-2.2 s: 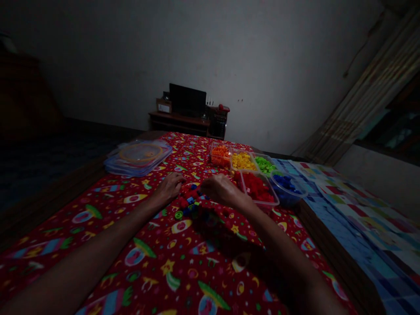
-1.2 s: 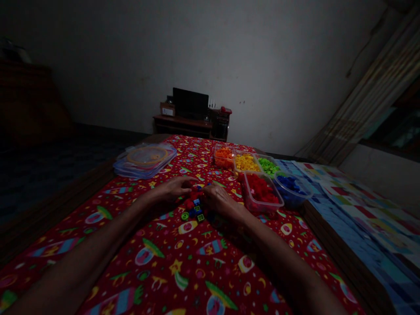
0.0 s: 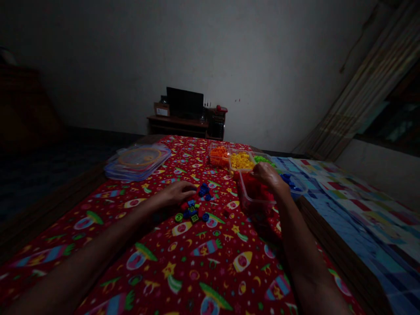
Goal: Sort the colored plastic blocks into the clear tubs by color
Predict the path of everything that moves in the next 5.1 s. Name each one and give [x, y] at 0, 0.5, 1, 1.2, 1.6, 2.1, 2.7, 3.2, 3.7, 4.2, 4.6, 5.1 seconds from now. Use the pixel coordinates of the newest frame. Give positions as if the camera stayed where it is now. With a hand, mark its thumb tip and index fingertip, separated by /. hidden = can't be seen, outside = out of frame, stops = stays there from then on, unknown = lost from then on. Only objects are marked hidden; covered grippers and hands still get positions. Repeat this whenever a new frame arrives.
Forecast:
left hand: [197, 193]/[198, 193] [197, 193]/[199, 192] [197, 193]/[200, 192] [193, 201]/[197, 193] [187, 206]/[196, 194] [187, 202]/[194, 195] [188, 199]/[192, 195] [189, 189]/[189, 190] [187, 186]/[189, 184] [185, 184]/[188, 183] [191, 182]/[191, 178] [199, 184]/[200, 183]
right hand: [252, 173]/[253, 176] [215, 205]/[217, 200] [226, 191]/[224, 193] [252, 176]/[248, 176] [259, 169]/[256, 168] [222, 211]/[222, 207] [213, 195]/[211, 195] [217, 193]/[215, 193] [225, 182]/[224, 188] [258, 169]/[254, 170] [230, 173]/[225, 172] [224, 181]/[220, 178]

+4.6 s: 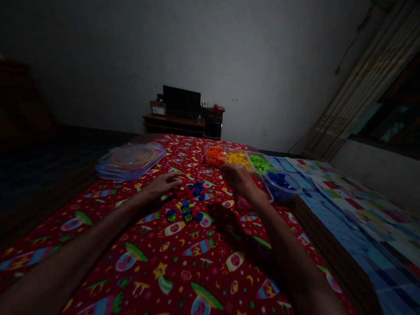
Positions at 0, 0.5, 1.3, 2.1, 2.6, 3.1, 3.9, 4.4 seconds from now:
handful of red blocks: [184, 193] [184, 193] [184, 193] [184, 193] [184, 193] [184, 193] [192, 189] hidden
left hand: [185, 182]/[186, 177] [193, 184]/[194, 182] [176, 196]/[180, 191] [176, 196]/[180, 191] [177, 196]/[179, 191] [183, 200]/[188, 188] [189, 191]/[191, 178] [195, 190]/[196, 186]
right hand: [225, 173]/[220, 172] [218, 181]/[215, 177] [219, 184]/[218, 184] [220, 190]/[213, 180] [243, 169]/[241, 166] [196, 197]/[191, 196] [194, 195]/[187, 188] [207, 178]/[212, 187]

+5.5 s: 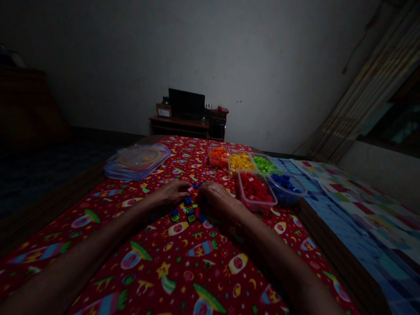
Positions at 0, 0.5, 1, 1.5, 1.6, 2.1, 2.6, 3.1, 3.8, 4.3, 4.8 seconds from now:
handful of red blocks: hidden hidden [199, 193] [205, 185] [205, 185] [205, 187] [252, 173] hidden hidden hidden hidden
right hand: [207, 195]/[201, 197] [201, 195]/[201, 199] [198, 197]/[195, 196] [201, 187]/[200, 186] [202, 186]/[200, 184] [205, 187]/[201, 186] [251, 172]/[247, 172] [242, 173]/[240, 172] [234, 185]/[232, 187] [220, 191]/[217, 191] [216, 199]/[208, 191]

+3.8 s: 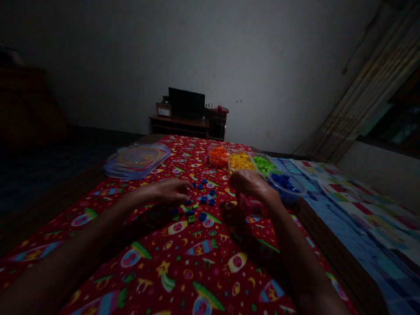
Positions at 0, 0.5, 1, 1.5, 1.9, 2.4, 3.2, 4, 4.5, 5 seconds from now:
handful of blue blocks: [209, 199] [209, 199] [207, 195] [223, 178] [236, 164] hidden hidden hidden hidden hidden
few blue blocks: [203, 184] [203, 184] [203, 184] [203, 184] [203, 184] [203, 184] [203, 184] [208, 180] [272, 167] hidden
left hand: [190, 198]/[193, 193] [176, 214]/[187, 203] [181, 196]/[191, 193] [197, 199]/[198, 200] [193, 199]/[198, 196] [195, 200]/[196, 200] [188, 193]/[191, 188] [184, 185]/[186, 185] stops
right hand: [233, 184]/[232, 186] [220, 190]/[217, 190] [216, 198]/[208, 191] [212, 198]/[203, 193] [237, 171]/[231, 168] [285, 166]/[284, 162] [202, 198]/[198, 198] [208, 185]/[205, 187] [271, 168]/[267, 165] [231, 192]/[226, 191]

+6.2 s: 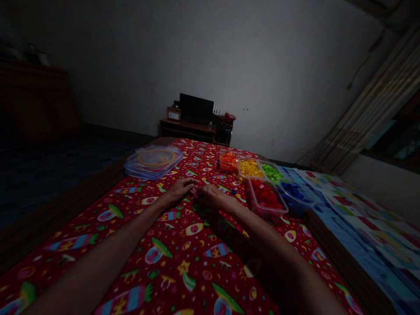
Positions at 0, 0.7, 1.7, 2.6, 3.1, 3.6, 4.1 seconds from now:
green plastic blocks: [203, 215] [203, 215] [203, 215] [200, 212] [201, 210] [199, 202] [220, 187]
bunch of blue blocks: [199, 193] [230, 181] [286, 176] hidden hidden hidden hidden
right hand: [200, 199]/[198, 196] [229, 182]/[225, 184] [283, 174]/[281, 176] [203, 225]/[205, 217] [207, 209]/[208, 210] [197, 210]/[195, 202] [219, 192]/[219, 196]

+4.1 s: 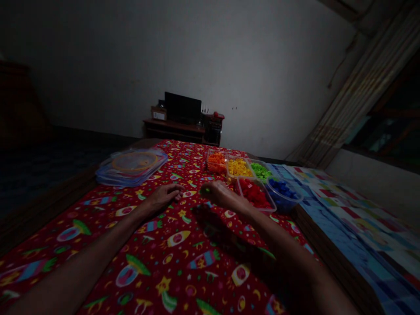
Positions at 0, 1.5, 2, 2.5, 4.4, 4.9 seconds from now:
right hand: [204, 195]/[205, 199] [238, 160]/[236, 159] unknown

